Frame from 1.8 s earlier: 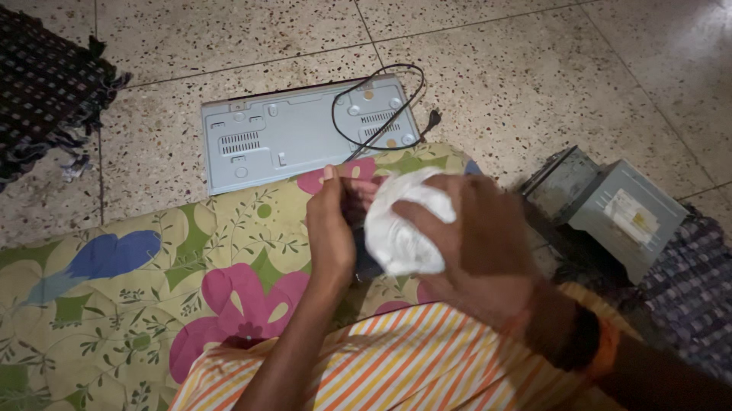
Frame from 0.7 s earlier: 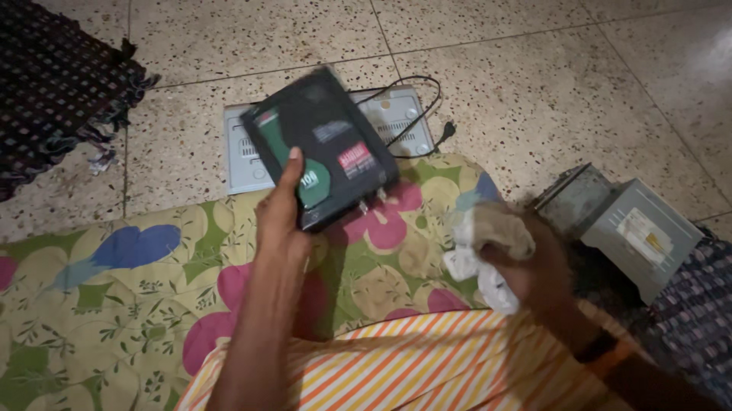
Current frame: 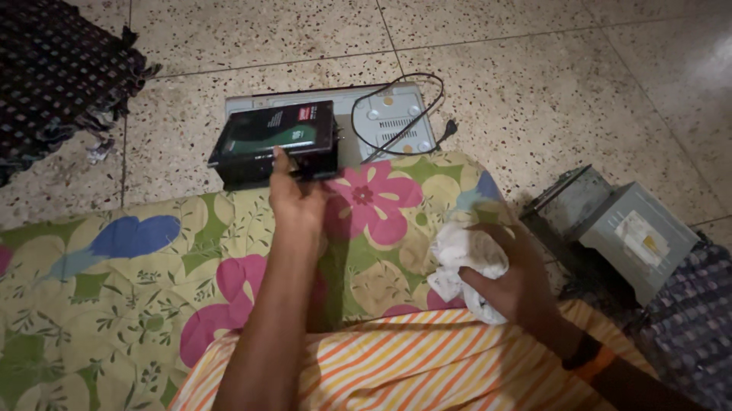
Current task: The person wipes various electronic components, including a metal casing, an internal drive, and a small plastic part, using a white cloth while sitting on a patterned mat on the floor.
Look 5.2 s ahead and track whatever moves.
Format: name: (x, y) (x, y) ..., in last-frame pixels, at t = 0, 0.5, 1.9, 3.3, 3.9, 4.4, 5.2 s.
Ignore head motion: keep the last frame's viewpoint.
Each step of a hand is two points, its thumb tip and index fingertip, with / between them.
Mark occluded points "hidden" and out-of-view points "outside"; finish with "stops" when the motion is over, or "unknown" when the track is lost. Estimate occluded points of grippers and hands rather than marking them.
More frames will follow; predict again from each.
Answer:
white cloth: (469, 265) (464, 270) (657, 266) (524, 267) (461, 226) (448, 213) (427, 227)
black box with green label: (276, 142) (287, 128) stops
grey metal optical drive: (639, 240) (639, 240) (639, 240) (452, 194) (428, 185) (431, 189) (433, 194)
left hand: (278, 151)/(294, 146) (285, 137)/(299, 142) (547, 253)/(546, 209) (394, 232)/(387, 234) (411, 230)/(379, 189) (402, 237)/(383, 189) (394, 242)/(386, 188)
right hand: (466, 272)/(477, 230) (459, 282)/(465, 238) (654, 260)/(673, 250) (520, 250)/(505, 227) (459, 249)/(464, 201) (444, 238)/(453, 192) (417, 254)/(418, 211)

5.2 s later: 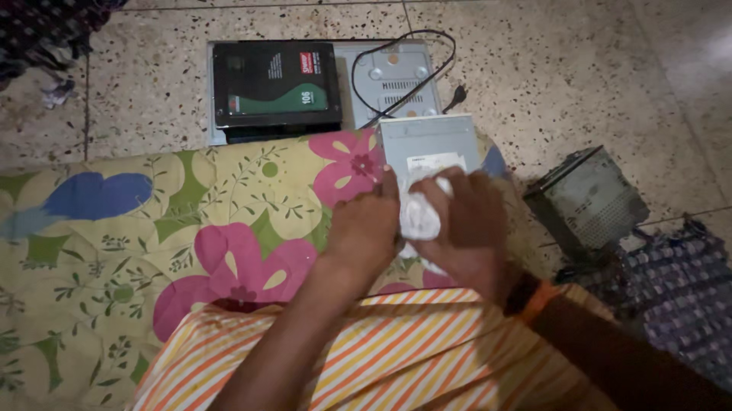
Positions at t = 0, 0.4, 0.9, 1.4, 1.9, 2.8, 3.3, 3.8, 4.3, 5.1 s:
white cloth: (422, 215) (419, 198) (428, 136) (389, 139) (408, 132) (412, 123) (408, 122) (409, 123) (447, 137) (472, 184)
grey metal optical drive: (433, 180) (426, 182) (424, 186) (414, 191) (423, 186) stops
left hand: (383, 228)/(378, 170) (373, 225)/(377, 174) (397, 228)/(403, 210) (394, 242)/(403, 214) (398, 248)/(409, 211) (401, 246)/(409, 207) (408, 245)/(411, 208) (408, 246)/(410, 206) (407, 249)/(411, 209) (395, 232)/(404, 204)
right hand: (408, 243)/(413, 198) (410, 219)/(412, 170) (417, 161)/(435, 116) (399, 163)/(408, 117) (409, 154)/(425, 109) (407, 143)/(428, 96) (404, 145)/(426, 97) (402, 145)/(426, 98) (442, 155)/(466, 112) (459, 213)/(485, 162)

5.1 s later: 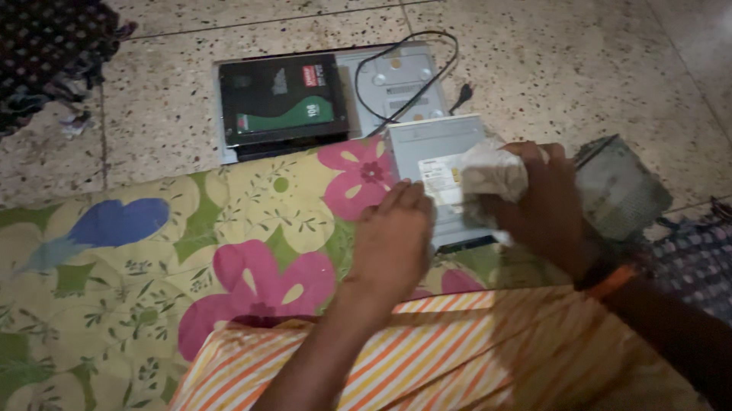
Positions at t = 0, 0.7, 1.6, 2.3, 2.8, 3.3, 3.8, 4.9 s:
white cloth: (493, 176) (444, 244) (453, 240) (532, 218) (540, 234) (511, 241) (545, 235) (471, 216)
grey metal optical drive: (444, 184) (446, 182) (442, 179) (445, 185) (434, 187) (429, 195) (436, 184) (439, 206)
left hand: (416, 229)/(424, 201) (407, 223)/(418, 206) (407, 236)/(417, 206) (435, 248)/(423, 208) (500, 262)/(427, 184) (450, 288)/(442, 204) (448, 263)/(439, 180) (413, 228)/(418, 167)
right hand: (481, 206)/(505, 152) (451, 273)/(444, 221) (456, 276)/(448, 220) (519, 207)/(517, 184) (520, 231)/(512, 208) (510, 243)/(504, 219) (513, 240)/(516, 206) (452, 266)/(469, 180)

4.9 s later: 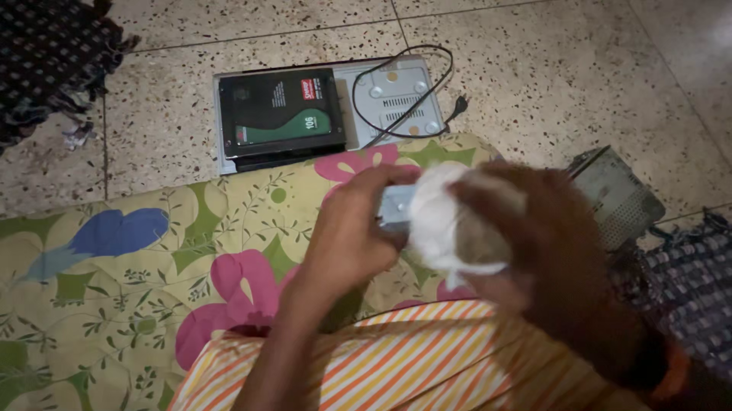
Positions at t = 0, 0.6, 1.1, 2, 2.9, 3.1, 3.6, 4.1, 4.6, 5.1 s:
white cloth: (460, 223) (449, 223) (487, 218) (445, 236) (409, 265) (397, 265) (375, 239) (375, 201) (389, 188) (412, 226)
grey metal optical drive: (429, 212) (421, 214) (433, 214) (406, 207) (411, 211) (412, 204) (407, 203) (400, 208) stops
left hand: (404, 235)/(407, 174) (420, 237)/(418, 171) (412, 243)/(424, 182) (388, 194)/(362, 177) (365, 209)/(345, 189) (356, 215)/(344, 201) (333, 172)/(335, 149) (339, 174)/(334, 153) (351, 183)/(350, 163) (362, 198)/(360, 169)
right hand: (441, 272)/(456, 187) (447, 276)/(440, 194) (479, 243)/(478, 183) (437, 274)/(445, 208) (418, 308)/(407, 240) (411, 299)/(396, 233) (381, 267)/(370, 208) (378, 238)/(376, 180) (389, 223)/(390, 161) (407, 260)/(411, 194)

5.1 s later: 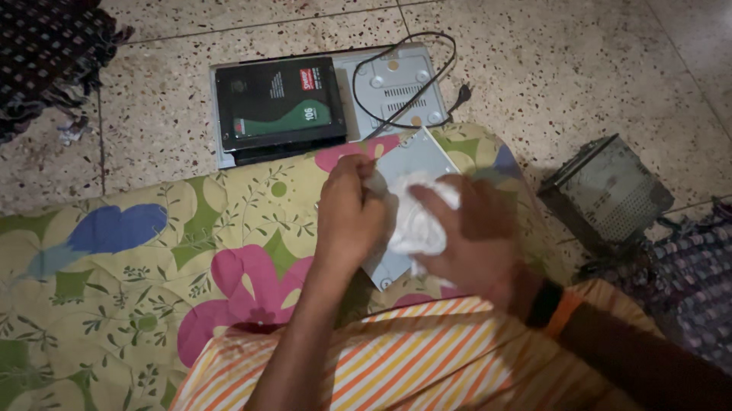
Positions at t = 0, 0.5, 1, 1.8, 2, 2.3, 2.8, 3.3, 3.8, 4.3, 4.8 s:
white cloth: (419, 219) (430, 227) (438, 238) (509, 202) (497, 226) (424, 351) (514, 219) (504, 220) (506, 221) (488, 227) (434, 252)
grey metal optical drive: (405, 205) (405, 203) (408, 202) (397, 201) (391, 201) (373, 193) (370, 191) (370, 186) stops
left hand: (367, 190)/(365, 161) (368, 192)/(368, 161) (381, 215)/(372, 167) (433, 256)/(398, 179) (416, 243)/(399, 178) (370, 231)/(387, 179) (430, 218)/(395, 172) (439, 214)/(393, 167) (425, 211)/(393, 172) (413, 211)/(388, 169) (399, 199)/(388, 165)
right hand: (413, 254)/(417, 186) (430, 266)/(430, 199) (439, 270)/(440, 208) (514, 219)/(498, 187) (494, 240)/(476, 213) (446, 365)/(406, 294) (510, 198)/(497, 188) (512, 192)/(491, 188) (514, 194)/(490, 193) (476, 229)/(491, 184) (444, 278)/(439, 216)

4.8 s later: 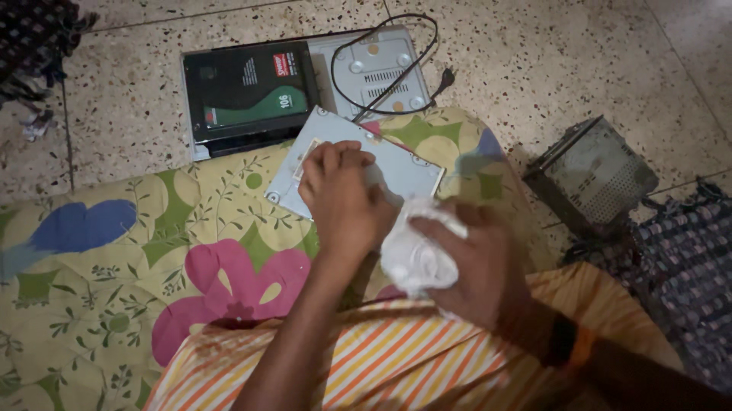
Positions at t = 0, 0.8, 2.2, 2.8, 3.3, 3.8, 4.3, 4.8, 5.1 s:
white cloth: (417, 249) (427, 233) (420, 252) (428, 224) (425, 242) (422, 251) (434, 243) (442, 224) (427, 256)
right hand: (428, 275)/(421, 212) (432, 262)/(422, 200) (434, 276)/(419, 216) (421, 261)/(428, 191) (419, 257)/(417, 216) (415, 258)/(413, 216) (416, 237)/(420, 206) (419, 223)/(427, 191) (416, 251)/(417, 212)

